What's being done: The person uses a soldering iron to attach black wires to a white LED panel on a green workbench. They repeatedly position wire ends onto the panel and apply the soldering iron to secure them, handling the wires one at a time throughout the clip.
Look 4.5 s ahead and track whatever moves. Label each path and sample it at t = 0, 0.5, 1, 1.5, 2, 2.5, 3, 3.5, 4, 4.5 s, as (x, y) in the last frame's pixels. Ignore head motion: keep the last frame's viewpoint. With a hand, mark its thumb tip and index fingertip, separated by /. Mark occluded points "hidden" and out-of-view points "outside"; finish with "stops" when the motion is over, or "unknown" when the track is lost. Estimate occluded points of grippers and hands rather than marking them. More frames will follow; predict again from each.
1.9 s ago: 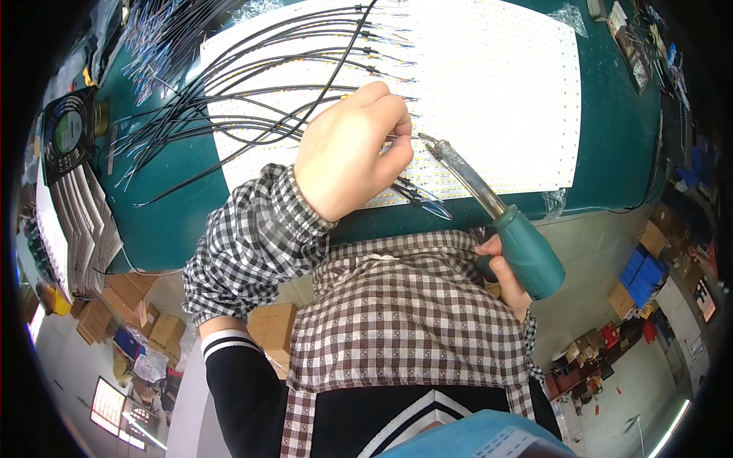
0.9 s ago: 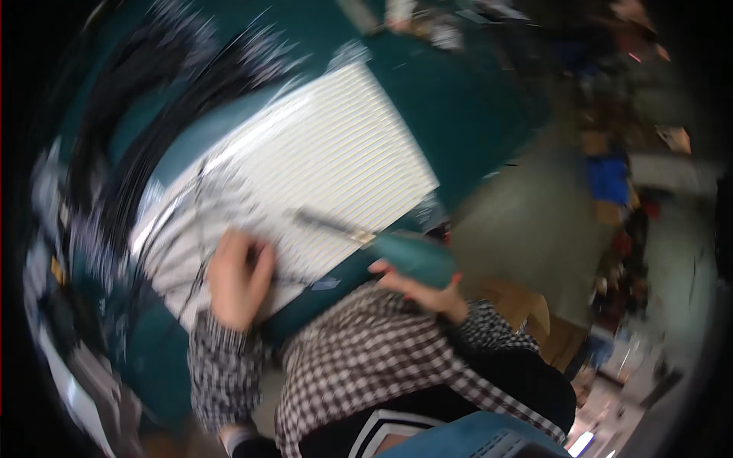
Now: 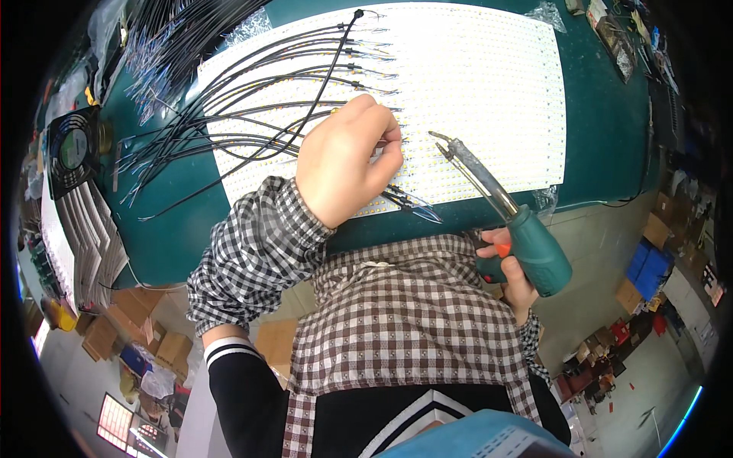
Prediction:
green soldering gun: (520, 219) (508, 223) (502, 221) (509, 221) (520, 219) (524, 224) (524, 227) (522, 229) (516, 233) (516, 233)
right hand: (505, 260)/(501, 224) (479, 264)/(503, 217) (473, 262)/(497, 216) (479, 261)/(503, 215) (504, 260)/(497, 234) (507, 264)/(500, 236) (506, 266)/(500, 231) (503, 269)/(500, 231) (500, 270)/(494, 240) (501, 268)/(496, 239)

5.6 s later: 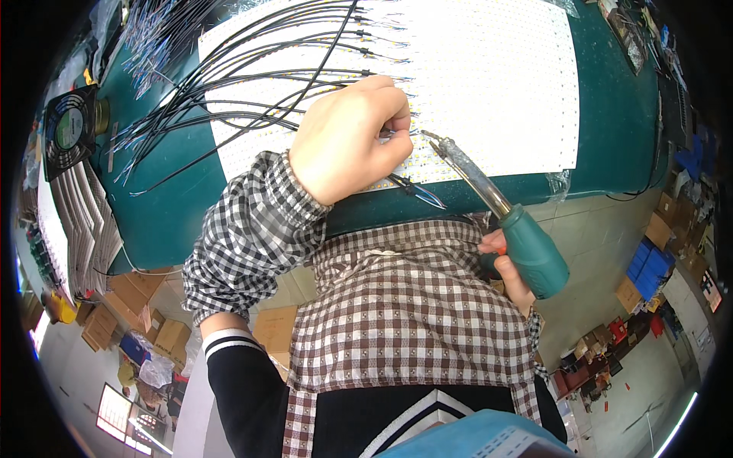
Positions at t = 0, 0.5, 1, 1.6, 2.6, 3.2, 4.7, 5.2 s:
green soldering gun: (514, 219) (509, 215) (513, 217) (528, 215) (524, 217) (512, 216) (539, 217) (536, 213)
black cable: (275, 108) (275, 107) (274, 107) (275, 110) (275, 109) (275, 110) (302, 91) (302, 91)
black cable: (250, 114) (250, 114) (250, 114) (250, 114) (250, 114) (250, 114) (291, 124) (288, 117)
left hand: (396, 132)/(392, 125) (396, 131)/(392, 125) (396, 131)/(392, 125) (405, 132)/(401, 125) (401, 130)/(397, 122) (400, 130)/(397, 122) (414, 187)/(417, 179) (390, 143)/(389, 138)
right hand: (483, 260)/(509, 211) (480, 258)/(506, 210) (482, 257)/(506, 213) (512, 251)/(511, 215) (508, 252)/(503, 226) (497, 253)/(495, 231) (524, 257)/(514, 226) (517, 253)/(511, 219)

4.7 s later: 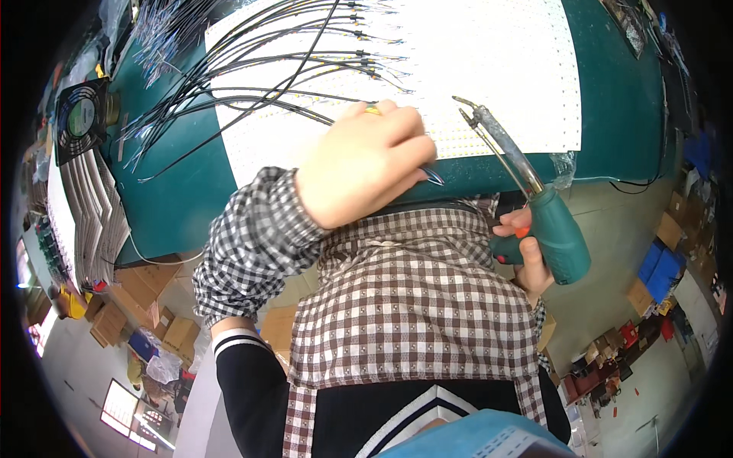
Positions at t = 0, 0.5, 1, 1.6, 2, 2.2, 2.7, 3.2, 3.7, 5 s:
green soldering gun: (543, 200) (540, 196) (531, 207) (515, 212) (510, 211) (517, 213) (528, 212) (523, 212) stops
left hand: (412, 169)/(414, 159) (388, 126)/(387, 121) (395, 121)/(392, 118) (396, 125)/(393, 122) unknown
right hand: (528, 242)/(518, 211) (521, 237)/(515, 204) (515, 240)/(513, 206) (485, 253)/(511, 206) (482, 253)/(507, 208) (484, 254)/(511, 207) (500, 248)/(517, 206) (507, 247)/(506, 218) (487, 254)/(514, 207) (488, 256)/(514, 210)

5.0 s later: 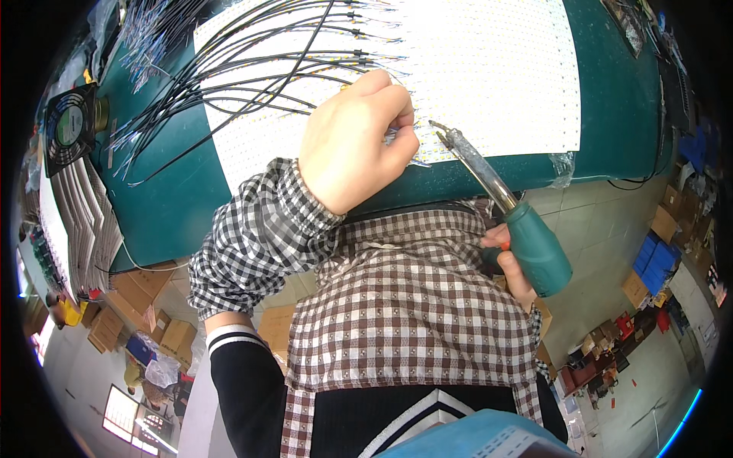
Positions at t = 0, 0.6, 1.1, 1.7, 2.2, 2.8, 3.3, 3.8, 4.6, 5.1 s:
green soldering gun: (519, 213) (535, 197) (536, 194) (537, 206) (528, 214) (518, 221) (513, 222) (512, 223) (523, 222) (519, 223)
black cable: (273, 108) (270, 92) (282, 94) (283, 102) (282, 102) (285, 104) stops
left hand: (398, 126)/(395, 121) (381, 153)/(390, 143) (391, 133)/(393, 125) (395, 136)/(393, 131) stops
right hand: (488, 256)/(514, 208) (519, 237)/(509, 211) (521, 234)/(513, 204) (518, 246)/(514, 209) (511, 256)/(504, 227) (489, 262)/(513, 214) (483, 261)/(509, 214) (481, 263)/(507, 217) (508, 256)/(505, 225) (496, 261)/(508, 224)

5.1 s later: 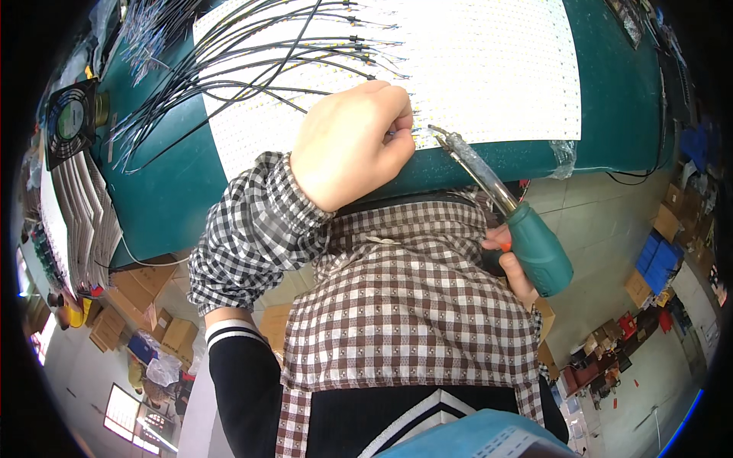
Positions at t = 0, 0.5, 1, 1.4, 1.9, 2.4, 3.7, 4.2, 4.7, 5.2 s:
green soldering gun: (520, 215) (516, 207) (514, 209) (530, 208) (577, 164) (579, 167) (557, 177) (528, 194) (525, 191) (506, 196)
black cable: (281, 100) (279, 93) (280, 94) (279, 93) (264, 75) stops
black cable: hidden hidden hidden hidden hidden hidden (250, 76) (242, 81) stops
left hand: (400, 128)/(396, 122) (399, 122)/(395, 116) (401, 122)/(396, 116) (402, 125)/(396, 120) outside outside (374, 131)/(370, 126) (366, 130)/(361, 126) (366, 128)/(364, 121) (364, 134)/(359, 131)
right hand: (496, 255)/(508, 217) (499, 245)/(498, 226) (484, 250)/(508, 206) (506, 252)/(513, 209) (569, 198)/(549, 180) (571, 203)/(550, 190) (551, 226)/(523, 192) (517, 239)/(502, 200) (513, 237)/(501, 199) (494, 245)/(486, 205)

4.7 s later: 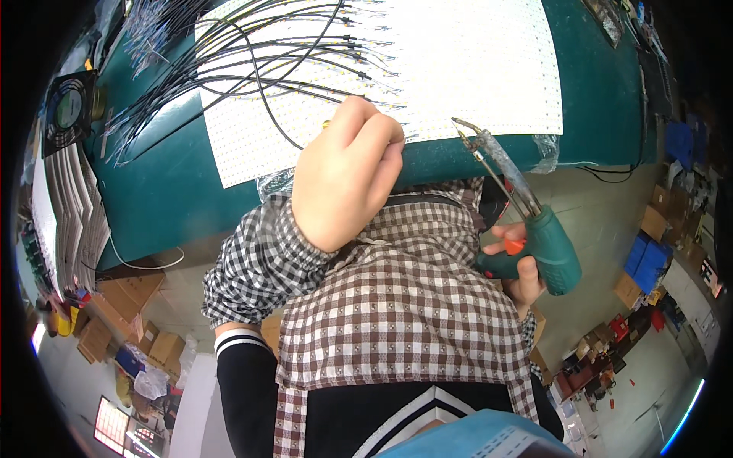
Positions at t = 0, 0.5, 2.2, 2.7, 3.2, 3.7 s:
green soldering gun: (541, 219) (522, 222) (503, 219) (512, 218) (506, 219) (500, 218)
right hand: (524, 263)/(516, 223) (505, 269)/(501, 228) (473, 260)/(500, 210) (488, 257)/(501, 212) (488, 254)/(491, 223) (472, 257)/(497, 212)

